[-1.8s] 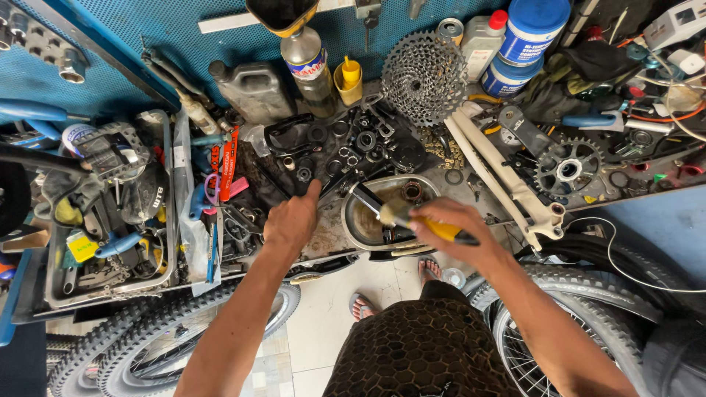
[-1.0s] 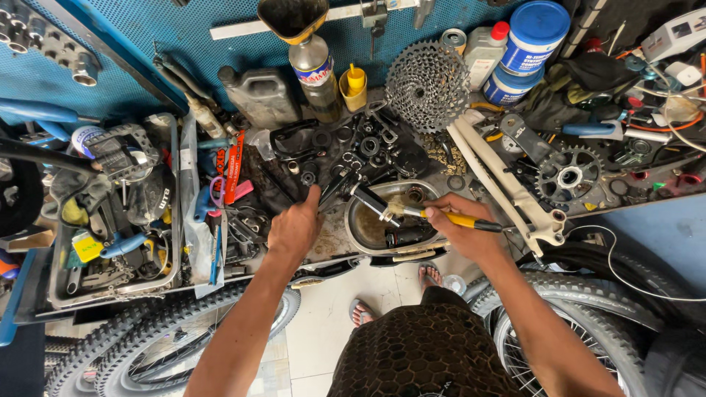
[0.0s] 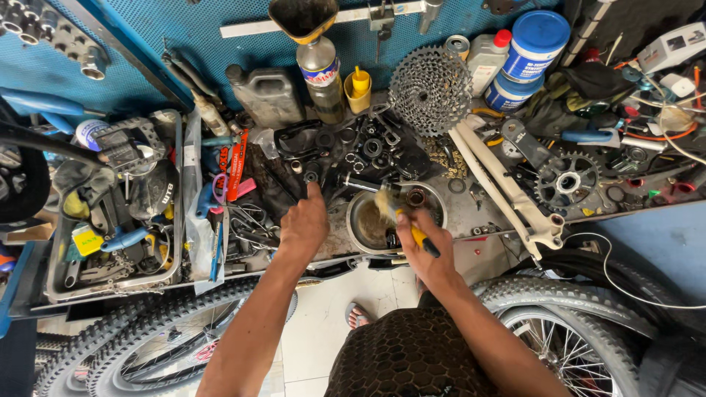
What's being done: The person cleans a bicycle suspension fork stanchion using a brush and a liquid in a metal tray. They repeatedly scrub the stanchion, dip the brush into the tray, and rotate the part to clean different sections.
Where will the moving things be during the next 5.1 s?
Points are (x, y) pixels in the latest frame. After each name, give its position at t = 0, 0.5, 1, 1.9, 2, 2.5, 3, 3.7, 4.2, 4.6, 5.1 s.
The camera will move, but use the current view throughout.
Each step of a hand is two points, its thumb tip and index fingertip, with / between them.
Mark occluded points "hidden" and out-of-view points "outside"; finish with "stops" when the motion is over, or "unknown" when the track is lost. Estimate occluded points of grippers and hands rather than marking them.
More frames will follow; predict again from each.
black crank arm with spindle: (340, 179) (337, 185) (336, 187) (344, 170) (346, 166) (342, 166) (346, 200) (358, 243) (364, 251) (367, 246) (381, 240)
yellow-handled brush: (410, 225) (407, 227) (418, 231) (472, 226) (462, 228) (445, 214) (425, 232) (439, 215) (431, 219) (435, 218) (438, 224)
left hand: (317, 215)/(311, 195) (318, 218)/(310, 201) (326, 225)/(309, 203) (330, 191)/(321, 176) (332, 190)/(323, 175) (334, 193)/(320, 176) (331, 231)/(315, 203) (339, 265)/(310, 244) (347, 271)/(315, 250) (352, 266)/(317, 251) (371, 260)/(330, 263)
right hand: (402, 216)/(405, 217) (397, 221)/(403, 215) (407, 226)/(414, 221) (455, 224)/(452, 210) (450, 226)/(448, 214) (435, 207)/(430, 215) (414, 233)/(420, 228) (426, 211)/(426, 209) (421, 216)/(423, 211) stops

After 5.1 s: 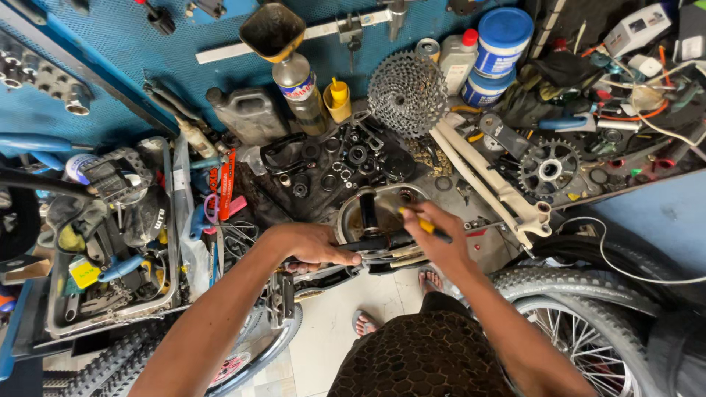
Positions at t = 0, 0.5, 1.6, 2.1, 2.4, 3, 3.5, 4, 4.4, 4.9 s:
black crank arm with spindle: (368, 243) (376, 242) (371, 223) (324, 212) (331, 220) (344, 209) (331, 196) (351, 217) (365, 224) (353, 218)
yellow-handled brush: (419, 221) (423, 223) (405, 223) (393, 228) (393, 228) (396, 220) (407, 215) (398, 215) (394, 224) (414, 227)
left hand: (360, 263)/(321, 271) (367, 260)/(347, 273) (364, 257)/(348, 244) (335, 255)/(308, 237) (342, 264)/(329, 243) (350, 252)/(347, 230) (352, 230)/(337, 209) (365, 252)/(355, 228) (378, 252)/(369, 230) (360, 255)/(353, 230)
right hand: (404, 216)/(408, 213) (412, 218)/(415, 217) (404, 230)/(402, 212) (400, 202)/(398, 170) (371, 207)/(364, 169) (401, 221)/(411, 197) (415, 232)/(421, 211) (387, 219)/(395, 207) (379, 219)/(381, 203) (403, 230)/(402, 214)

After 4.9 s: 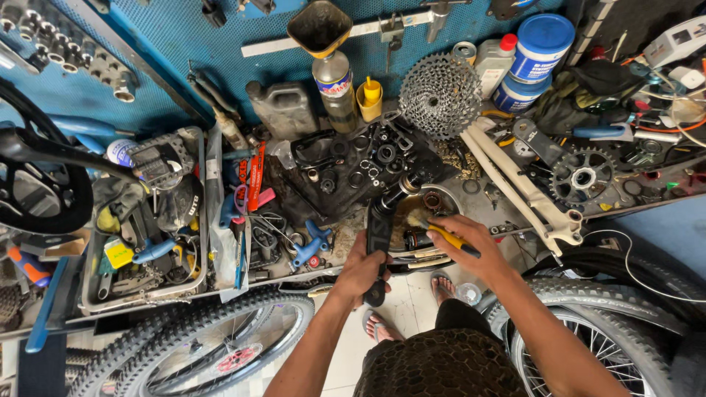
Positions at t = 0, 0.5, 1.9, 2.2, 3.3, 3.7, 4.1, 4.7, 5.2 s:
black crank arm with spindle: (379, 221) (378, 216) (359, 216) (362, 216) (357, 245) (360, 240) (360, 238) (393, 258) (392, 269)
yellow-handled brush: (442, 233) (453, 203) (468, 201) (452, 238) (482, 265) stops
left hand: (385, 257)/(378, 232) (373, 251)/(360, 229) (349, 256)/(340, 230) (341, 263)/(340, 224) (370, 276)/(346, 255) (370, 273)/(346, 248) (370, 269)/(346, 248) (410, 282)/(398, 267) (410, 292)/(403, 283)
right hand: (431, 236)/(430, 219) (438, 213)/(433, 205) (432, 201)/(435, 195) (422, 229)/(420, 218) (428, 220)/(401, 208) (443, 233)/(402, 224) (441, 236)/(407, 229) (424, 257)/(403, 219) (421, 239)/(398, 200)

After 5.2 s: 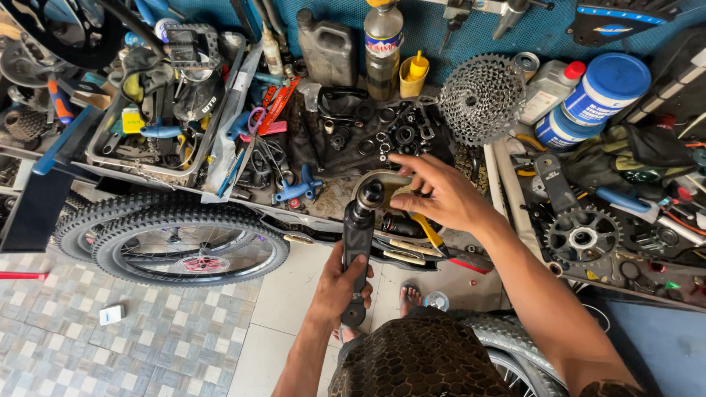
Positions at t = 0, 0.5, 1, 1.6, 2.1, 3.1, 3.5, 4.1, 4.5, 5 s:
black crank arm with spindle: (359, 227) (344, 231) (304, 238) (289, 245) (270, 266) (239, 266) (237, 263) (236, 263) (232, 263) (228, 263)
left hand: (364, 254)/(363, 245) (354, 256)/(350, 250) (320, 259)/(318, 255) (305, 266)/(303, 266) (288, 286)/(287, 284) (255, 291)/(257, 282) (254, 289)/(255, 282) (238, 305)/(251, 281) (237, 308)/(250, 284) (241, 299)/(250, 279)
right hand: (395, 205)/(391, 160) (397, 190)/(398, 173) (365, 191)/(355, 158) (309, 190)/(303, 177) (263, 170)/(255, 162) (241, 185)/(252, 179) (242, 179)/(251, 169) (235, 178)/(247, 170) (245, 179)/(251, 166) (251, 180)/(265, 169)

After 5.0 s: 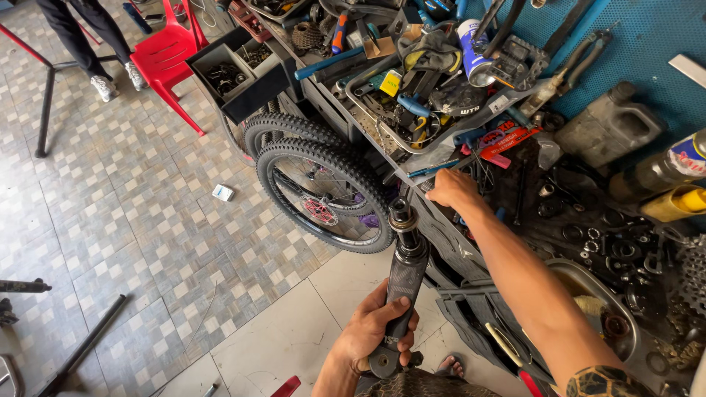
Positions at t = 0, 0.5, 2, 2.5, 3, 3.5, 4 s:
black crank arm with spindle: (409, 260) (418, 261) (470, 290) (468, 290) (454, 269) (450, 266) (448, 266)
splined metal socket tool: hidden (483, 227) (559, 262) (569, 267) (597, 288) (613, 280) (589, 271)
left hand: (407, 298)/(413, 285) (417, 292)/(417, 288) (463, 329)/(468, 311) (465, 329)/(466, 316) (455, 315)/(446, 297) (451, 314)/(440, 289) (448, 313)/(437, 287)
right hand: (427, 196)/(443, 195) (479, 241)/(490, 210) (542, 276)/(572, 241) (552, 285)/(580, 251) (590, 309)/(630, 276) (589, 300)/(629, 266) (578, 289)/(612, 261)

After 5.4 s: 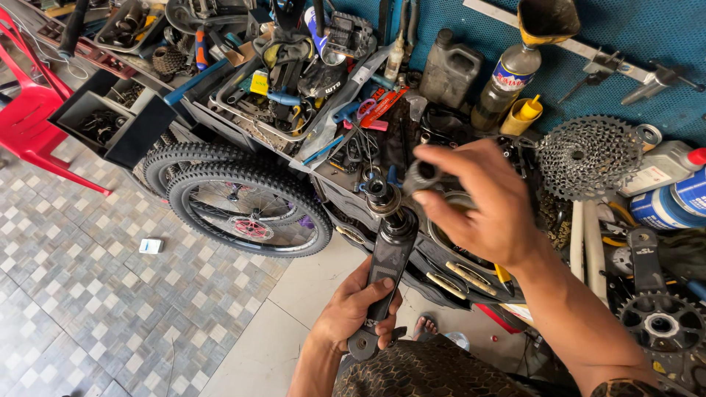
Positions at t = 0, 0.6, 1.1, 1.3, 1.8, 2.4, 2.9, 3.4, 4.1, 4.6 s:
black crank arm with spindle: (395, 240) (382, 232) (378, 222) (378, 223) (401, 234) (412, 242) (384, 225) (372, 228) (404, 205) (420, 205)
yellow-handled brush: (503, 272) (503, 272) (503, 272) (503, 272) (503, 272) (503, 272) (503, 272) (503, 272) (530, 233) (579, 207)
splined metal socket tool: (422, 176) (418, 194) (421, 196) (404, 198) (449, 154) (409, 137) (449, 136) (411, 203) hidden hidden
left hand: (390, 281)/(398, 261) (390, 267)/(391, 250) (392, 259)/(387, 257) (394, 260)/(388, 257) (394, 273)/(402, 258) (397, 281)/(411, 252) (388, 259)/(388, 240) (375, 259)/(375, 252) (388, 243)/(385, 210) (393, 230)/(400, 200)
right hand: (420, 195)/(426, 151) (418, 208)/(428, 166) (410, 212)/(429, 174) (407, 214)/(421, 177) (446, 176)/(455, 130) (418, 155)/(400, 114) (443, 150)/(453, 125) (407, 213)/(413, 193) (494, 289)/(514, 270) (479, 232)/(486, 229)

